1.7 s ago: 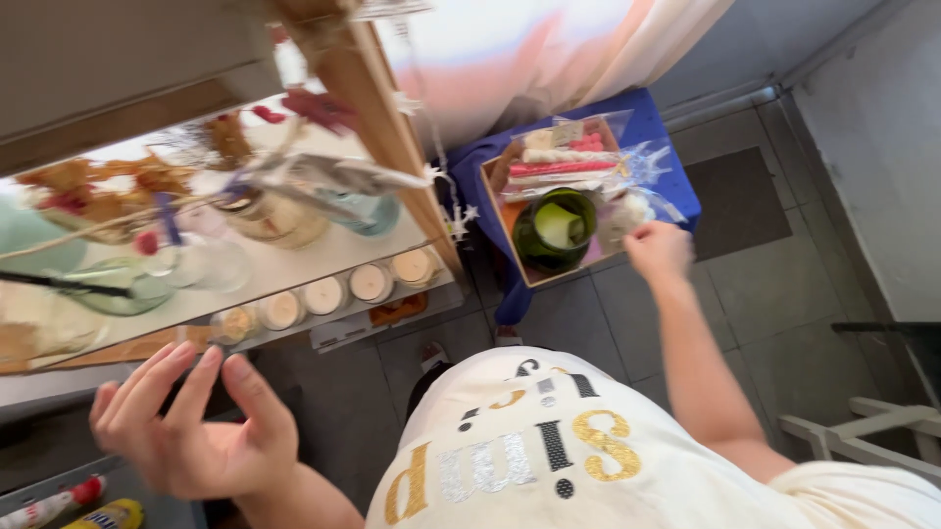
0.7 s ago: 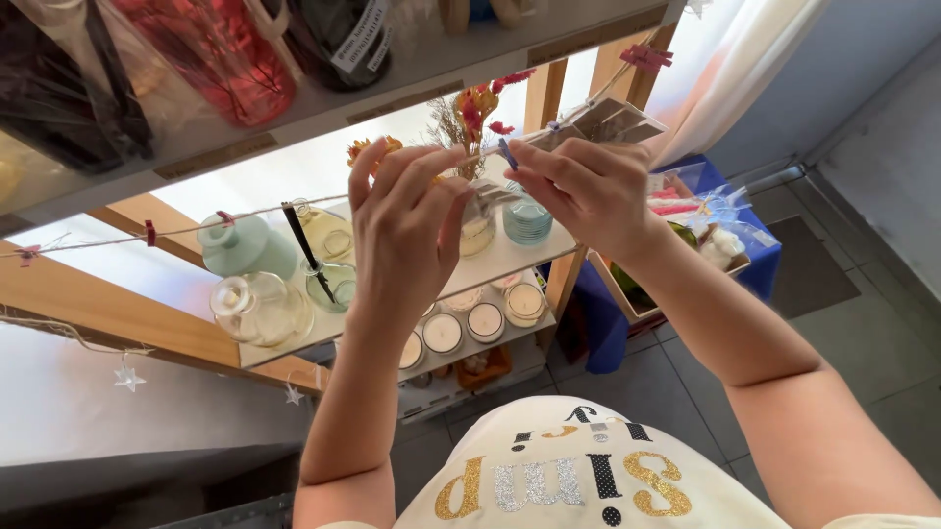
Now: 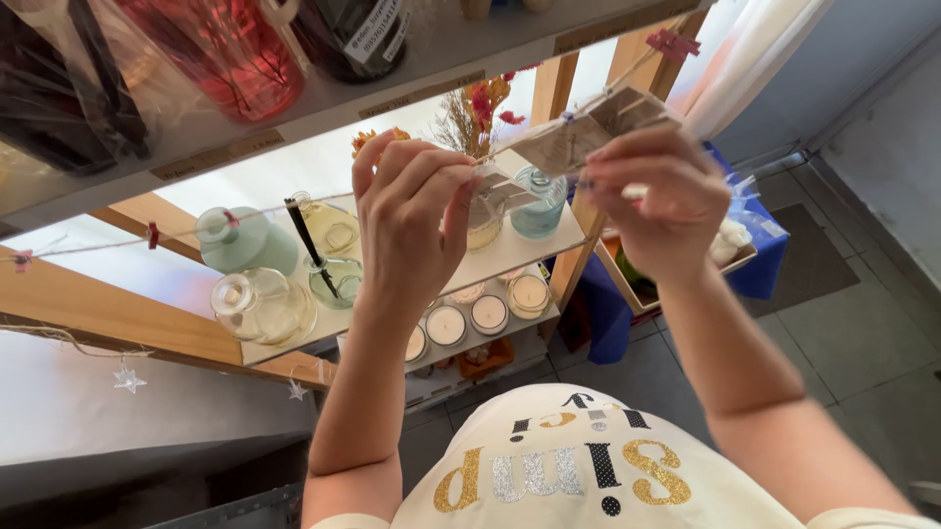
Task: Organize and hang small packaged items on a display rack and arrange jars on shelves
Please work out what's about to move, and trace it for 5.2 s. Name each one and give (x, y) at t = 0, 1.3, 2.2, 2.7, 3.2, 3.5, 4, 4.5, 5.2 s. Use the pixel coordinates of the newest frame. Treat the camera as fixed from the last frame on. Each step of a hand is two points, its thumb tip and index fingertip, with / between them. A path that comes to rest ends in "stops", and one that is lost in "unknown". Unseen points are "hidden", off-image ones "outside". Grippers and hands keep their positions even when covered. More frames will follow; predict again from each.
earring card in clear sleeve: (497, 195) (522, 176) (535, 181) (510, 178) stops
small blue clothespin: (584, 182) (572, 195) (517, 151) stops
earring card in clear sleeve: hidden hidden hidden hidden hidden hidden (737, 240) (587, 294) (350, 333)
left hand: (479, 171)/(474, 179) (497, 152)/(495, 156) (519, 173)/(505, 146) (500, 280)/(492, 282) (558, 301)/(558, 301) (583, 300)/(582, 300) (557, 318)/(570, 305) (461, 333)/(451, 309) (320, 314)/(322, 312)
right hand: (585, 192)/(592, 175) (568, 196)/(591, 180) (760, 181)/(787, 145) (756, 241)/(748, 239) (693, 249)/(697, 244) (691, 238)/(696, 253) (766, 241)/(768, 243) (636, 266)/(651, 266) (391, 304)/(394, 295)

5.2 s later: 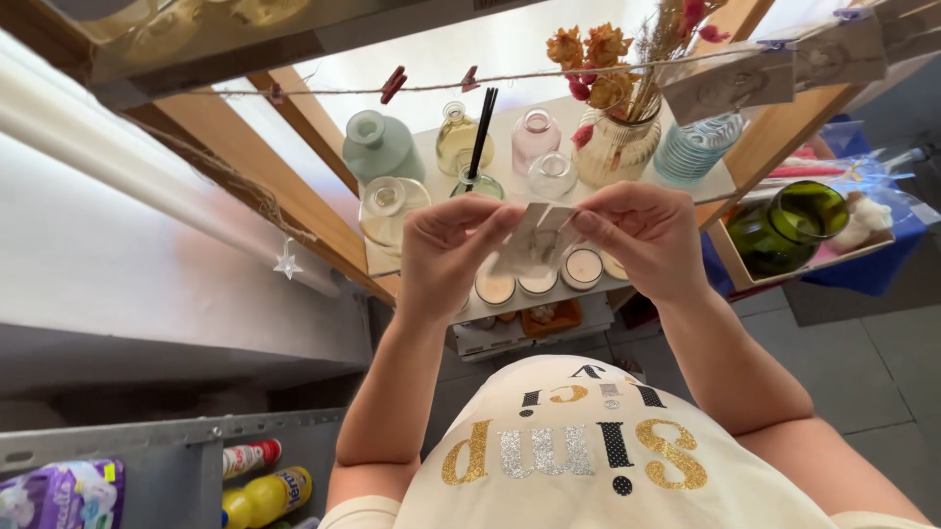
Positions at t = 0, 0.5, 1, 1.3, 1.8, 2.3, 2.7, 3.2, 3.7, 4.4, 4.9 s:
earring card in clear sleeve: (535, 240) (522, 224) (500, 207) (489, 185) (471, 154) (485, 167) (459, 175) (460, 180) (447, 176) (439, 160) (439, 160)
small pink clothespin: (469, 78) (469, 78) (469, 78) (469, 78) (481, 107) (512, 104) (508, 116) (464, 129) (434, 134) hidden hidden
left hand: (522, 211)/(521, 211) (507, 214)/(496, 189) (481, 183)/(486, 182) (457, 161)/(464, 154) (450, 148)/(450, 140) (450, 134)/(425, 127) (439, 134)/(425, 120) (427, 139)/(419, 145) (420, 147)/(415, 147) (391, 196)/(384, 191) (451, 273)/(431, 260)
right hand: (572, 218)/(576, 209) (559, 214)/(566, 198) (520, 198)/(525, 178) (454, 100)/(461, 62) (475, 97)/(481, 95) (520, 99)/(521, 92) (511, 115)/(513, 105) (446, 132)/(458, 121) (416, 141)/(424, 132) unknown

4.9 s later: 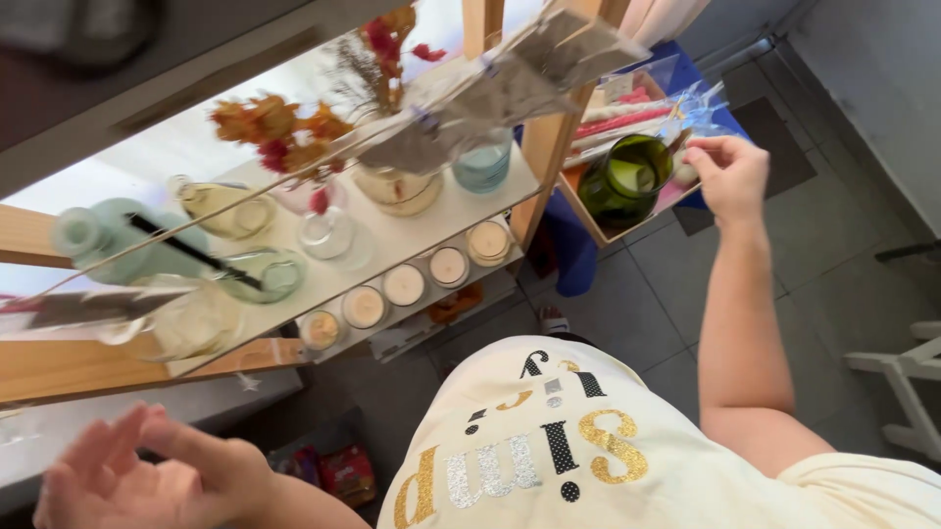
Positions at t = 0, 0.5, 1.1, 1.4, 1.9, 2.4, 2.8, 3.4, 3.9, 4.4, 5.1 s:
earring card in clear sleeve: hidden hidden hidden (691, 148) (343, 365) (104, 428) (129, 416) (99, 403) (69, 395) (93, 398) (75, 414)
left hand: (145, 428)/(59, 462) (363, 350)/(337, 348) (433, 314)/(423, 318) (386, 344)/(372, 357) (179, 500)/(167, 439) (47, 405)/(52, 394) (78, 406)/(70, 389) (77, 387)/(69, 376) (73, 389)/(54, 377) (71, 401)/(72, 386) (66, 407)/(53, 388)
right hand: (689, 149)/(688, 142) (675, 145)/(663, 147) (651, 156)/(650, 162) (720, 154)/(712, 164) (347, 301)/(360, 285) (113, 394)/(93, 351) (125, 365)/(115, 353) (77, 369)/(74, 367) (48, 419)/(58, 410) (70, 444)/(60, 399) (69, 505)/(17, 429)

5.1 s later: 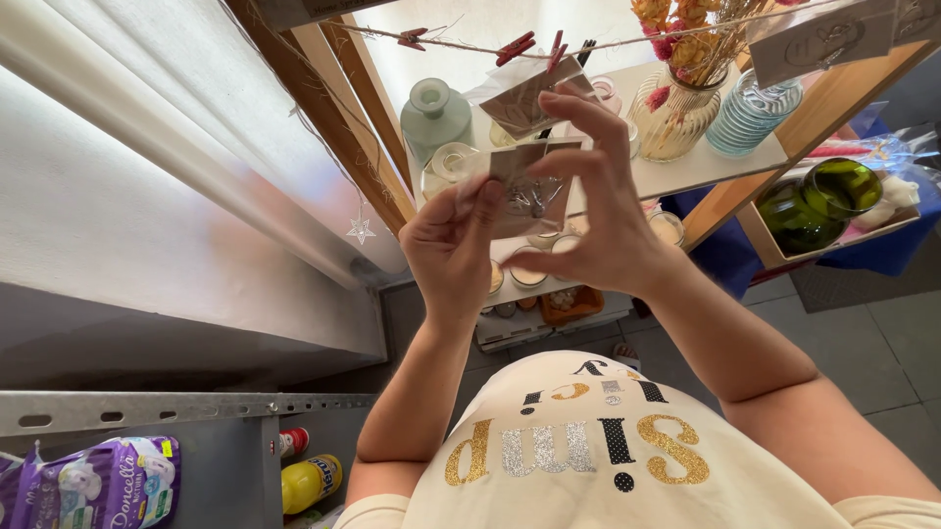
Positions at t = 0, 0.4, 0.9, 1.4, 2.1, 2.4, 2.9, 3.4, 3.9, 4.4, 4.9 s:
earring card in clear sleeve: (529, 188) (528, 181) (511, 140) (510, 128) (510, 136) (510, 100) (498, 109) (495, 128) (499, 129) (493, 123) (493, 123)
small red clothespin: (515, 49) (515, 49) (515, 49) (524, 42) (513, 166) (505, 138) (501, 137) (529, 167) (488, 89) hidden hidden
left hand: (495, 194)/(489, 177) (487, 173)/(486, 163) (483, 122)/(488, 116) (482, 106)/(483, 97) (485, 112)/(469, 80) (469, 75)/(467, 65) (486, 63)/(464, 64) (451, 72)/(439, 113) (429, 79)/(445, 123) (480, 94)/(495, 54) (614, 272)/(617, 273)
right hand: (502, 260)/(532, 168) (548, 161)/(555, 144) (521, 46)/(535, 16) (533, 22)/(541, 34) (531, 166)/(529, 152) (526, 137)/(521, 124) (521, 136)/(516, 121) (543, 167)/(544, 154) (496, 79)/(501, 77) (644, 172)/(661, 143) (868, 221)/(868, 221)

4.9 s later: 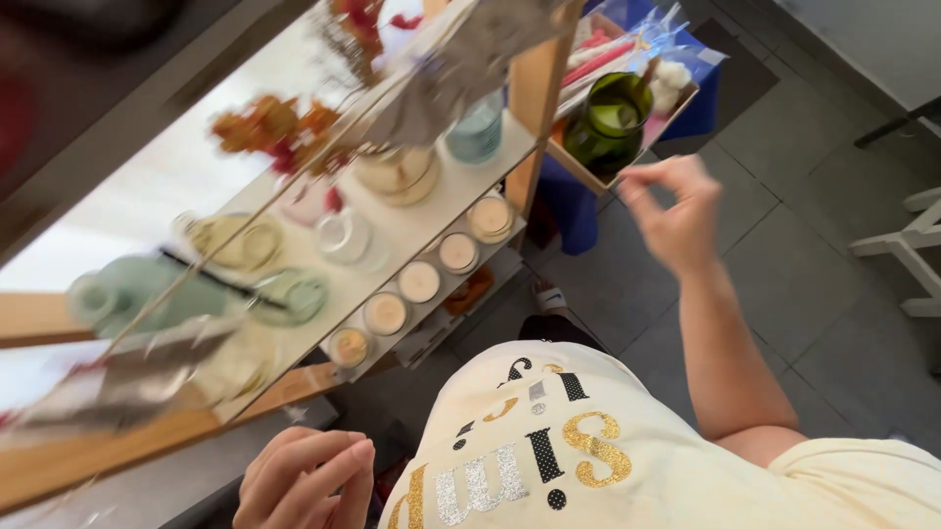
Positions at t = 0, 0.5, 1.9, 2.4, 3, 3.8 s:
earring card in clear sleeve: hidden hidden (461, 307) (135, 510) (34, 496) (73, 455)
left hand: (366, 443)/(365, 450) (531, 264)/(537, 260) (425, 328)/(420, 319) outside outside outside
right hand: (624, 177)/(624, 177) (671, 96)/(659, 90) (491, 276)/(489, 258) (89, 457)/(78, 474) outside outside

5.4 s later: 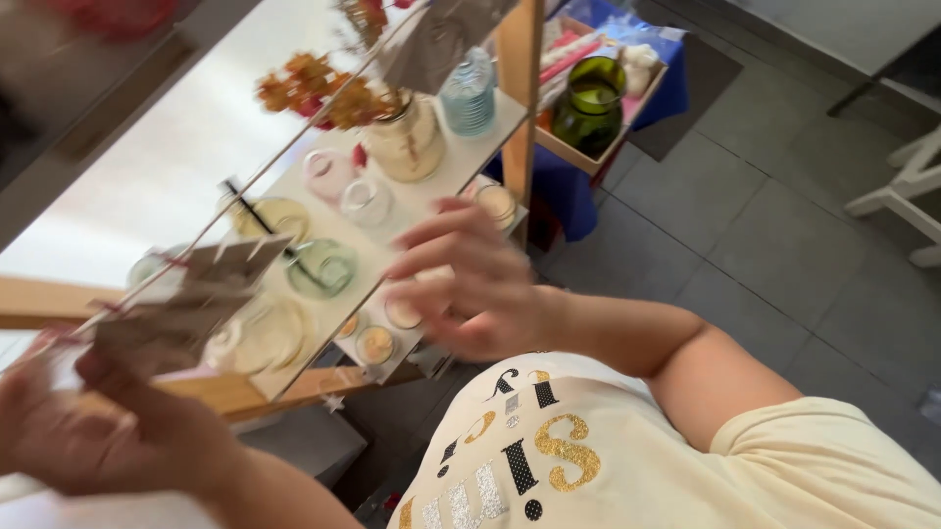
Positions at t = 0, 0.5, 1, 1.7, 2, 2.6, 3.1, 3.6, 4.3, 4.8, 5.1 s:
earring card in clear sleeve: (144, 341) hidden hidden (111, 346) stops
white figure candle in clear bag: (637, 65) (637, 65) (637, 65) (644, 52) (682, 3) (487, 288) (463, 315) (462, 311) (474, 281) (472, 276) (471, 270)
ribbed vase with dried flowers: (404, 141) (404, 141) (404, 141) (404, 141) (404, 141) (404, 141) (380, 137) (365, 133) stops
right hand: (410, 306)/(390, 303) (756, 34)/(756, 22) (669, 41)/(662, 19) (667, 23)/(668, 23) outside (469, 167)/(478, 151) (355, 127)/(366, 69) (442, 145)/(461, 98) (406, 131)/(442, 70) (355, 162)/(377, 76) (421, 171)/(416, 139)

